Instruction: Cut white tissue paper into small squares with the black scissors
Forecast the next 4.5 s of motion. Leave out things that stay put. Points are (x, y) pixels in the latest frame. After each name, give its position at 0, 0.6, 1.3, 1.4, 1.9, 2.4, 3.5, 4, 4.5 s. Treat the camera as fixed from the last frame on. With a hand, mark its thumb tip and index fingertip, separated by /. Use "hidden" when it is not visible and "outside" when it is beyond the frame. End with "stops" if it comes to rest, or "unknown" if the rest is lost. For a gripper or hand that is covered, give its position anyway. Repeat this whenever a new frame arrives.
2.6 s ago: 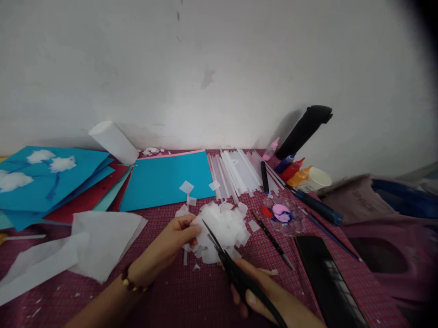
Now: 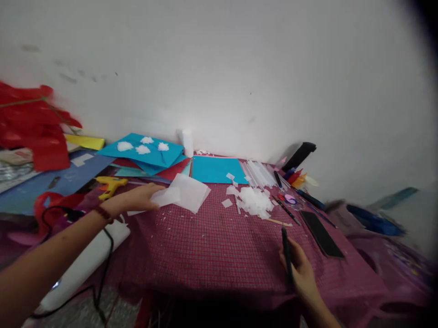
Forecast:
black scissors: (285, 246) (276, 242) (279, 247) (284, 246) (290, 248) stops
white tissue sheet: (162, 198) (164, 202) (205, 219) (219, 238) (223, 248) (221, 245) (232, 247) (242, 241) (236, 257)
left hand: (159, 204)/(169, 193) (162, 207)/(159, 206) (211, 233)/(221, 228) (225, 255)/(237, 248) (215, 264)/(227, 253) (204, 264)/(212, 247) (228, 246)/(229, 249) (240, 268)/(243, 277) (232, 271)/(232, 258)
right hand: (281, 252)/(284, 238) (274, 257)/(278, 239) (292, 259)/(283, 240) (298, 259)/(288, 240) (302, 260)/(294, 242) (304, 262)/(296, 246) (258, 249)/(260, 251) (279, 268)/(275, 271) (266, 264)/(268, 272)

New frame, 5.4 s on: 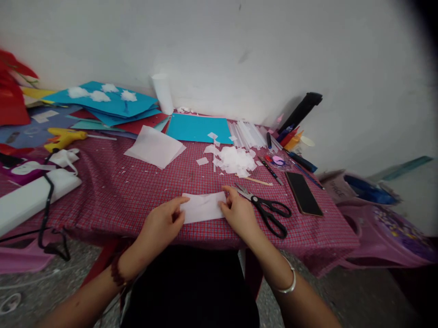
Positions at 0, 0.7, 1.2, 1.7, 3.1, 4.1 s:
left hand: (181, 211)/(189, 202) (182, 220)/(189, 212) (177, 215)/(182, 217) (219, 240)/(222, 211) (195, 209)/(199, 206) (184, 202)/(180, 209)
right hand: (223, 202)/(223, 188) (223, 203)/(222, 190) (222, 202)/(222, 191) (222, 203)/(221, 191) (217, 208)/(212, 208) (219, 199)/(214, 193)

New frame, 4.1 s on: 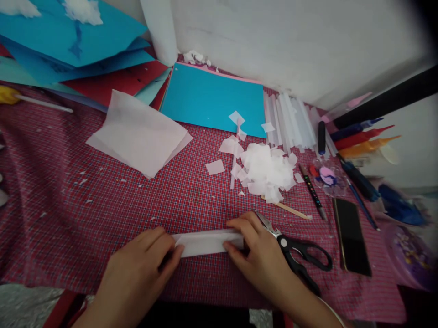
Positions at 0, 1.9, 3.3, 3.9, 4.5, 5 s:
black scissors: (290, 248) hidden (235, 213) (235, 215) (233, 215) (237, 214)
white tissue sheet: (207, 242) (172, 152) (157, 141) (182, 165) (185, 165) (205, 187)
left hand: (178, 246)/(172, 254) (170, 147)/(166, 151) (159, 138)/(151, 140) (190, 178)/(193, 157) (187, 162)/(188, 166) (204, 183)/(203, 187)

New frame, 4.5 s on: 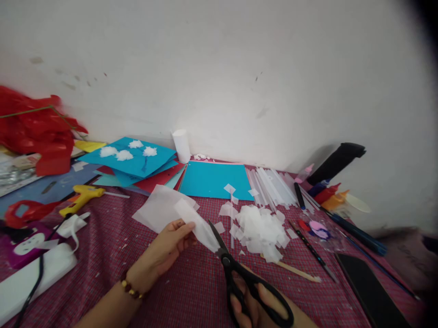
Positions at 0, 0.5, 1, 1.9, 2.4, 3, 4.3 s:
black scissors: (231, 267) (234, 266) (233, 264) (237, 268) (235, 267) (244, 270) (230, 290)
white tissue sheet: (196, 226) (209, 243) (209, 235) (211, 243) (219, 261) (204, 236) (214, 262)
left hand: (197, 224)/(198, 227) (208, 239)/(208, 243) (205, 232)/(203, 230) (206, 232)/(202, 239) (214, 244)/(210, 258) (208, 243)/(210, 236) (196, 225)/(208, 249)
right hand: (259, 285)/(229, 276) (258, 284)/(231, 277) (256, 285)/(232, 276) (256, 282)/(232, 281) (257, 279)/(229, 273) (272, 308)/(236, 272) (235, 243)/(239, 248)

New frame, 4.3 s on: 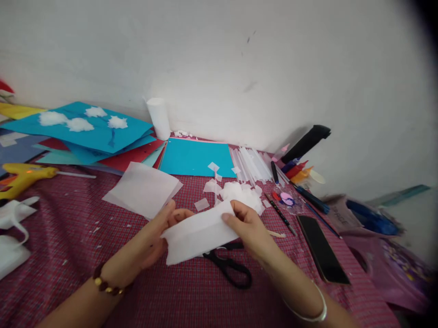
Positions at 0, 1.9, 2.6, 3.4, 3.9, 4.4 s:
white tissue sheet: (201, 233) (196, 203) (203, 176) (208, 221) (211, 227) (212, 228)
white tissue half-sheet: hidden hidden (152, 192) (143, 194) stops
left hand: (181, 201)/(195, 223) (184, 210)/(180, 205) (129, 186)/(106, 164) (199, 223)/(202, 217) (193, 221)/(193, 217) (193, 218)/(187, 220)
right hand: (221, 215)/(224, 219) (202, 201)/(202, 188) (211, 168)/(214, 169) (222, 223)/(219, 218) (229, 223)/(227, 219) (231, 229)/(230, 229)

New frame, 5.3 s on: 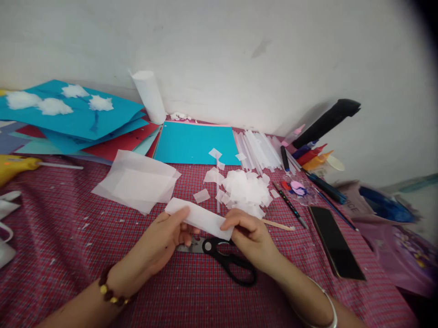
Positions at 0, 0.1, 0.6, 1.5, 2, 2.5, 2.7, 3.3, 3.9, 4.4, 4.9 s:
black scissors: (215, 250) (215, 250) (215, 250) (218, 247) (218, 247) (220, 242) (221, 239) (223, 241) (221, 243) (218, 238) (218, 240)
white tissue sheet: (200, 219) (199, 217) (193, 216) (162, 194) (159, 191) (159, 190) (160, 192) (158, 190) (180, 210) (182, 209) (187, 215)
left hand: (194, 208)/(197, 219) (193, 208)/(198, 214) (198, 216)/(194, 212) (158, 188)/(152, 191) (154, 186)/(145, 189) (150, 188)/(143, 186) (149, 189)/(144, 185) (146, 187)/(140, 183) (179, 204)/(175, 201) (176, 200)/(173, 201) (186, 206)/(185, 207)
right hand: (229, 228)/(221, 232) (229, 228)/(223, 233) (224, 236)/(214, 237) (246, 264)/(227, 248) (247, 263)/(228, 244) unknown

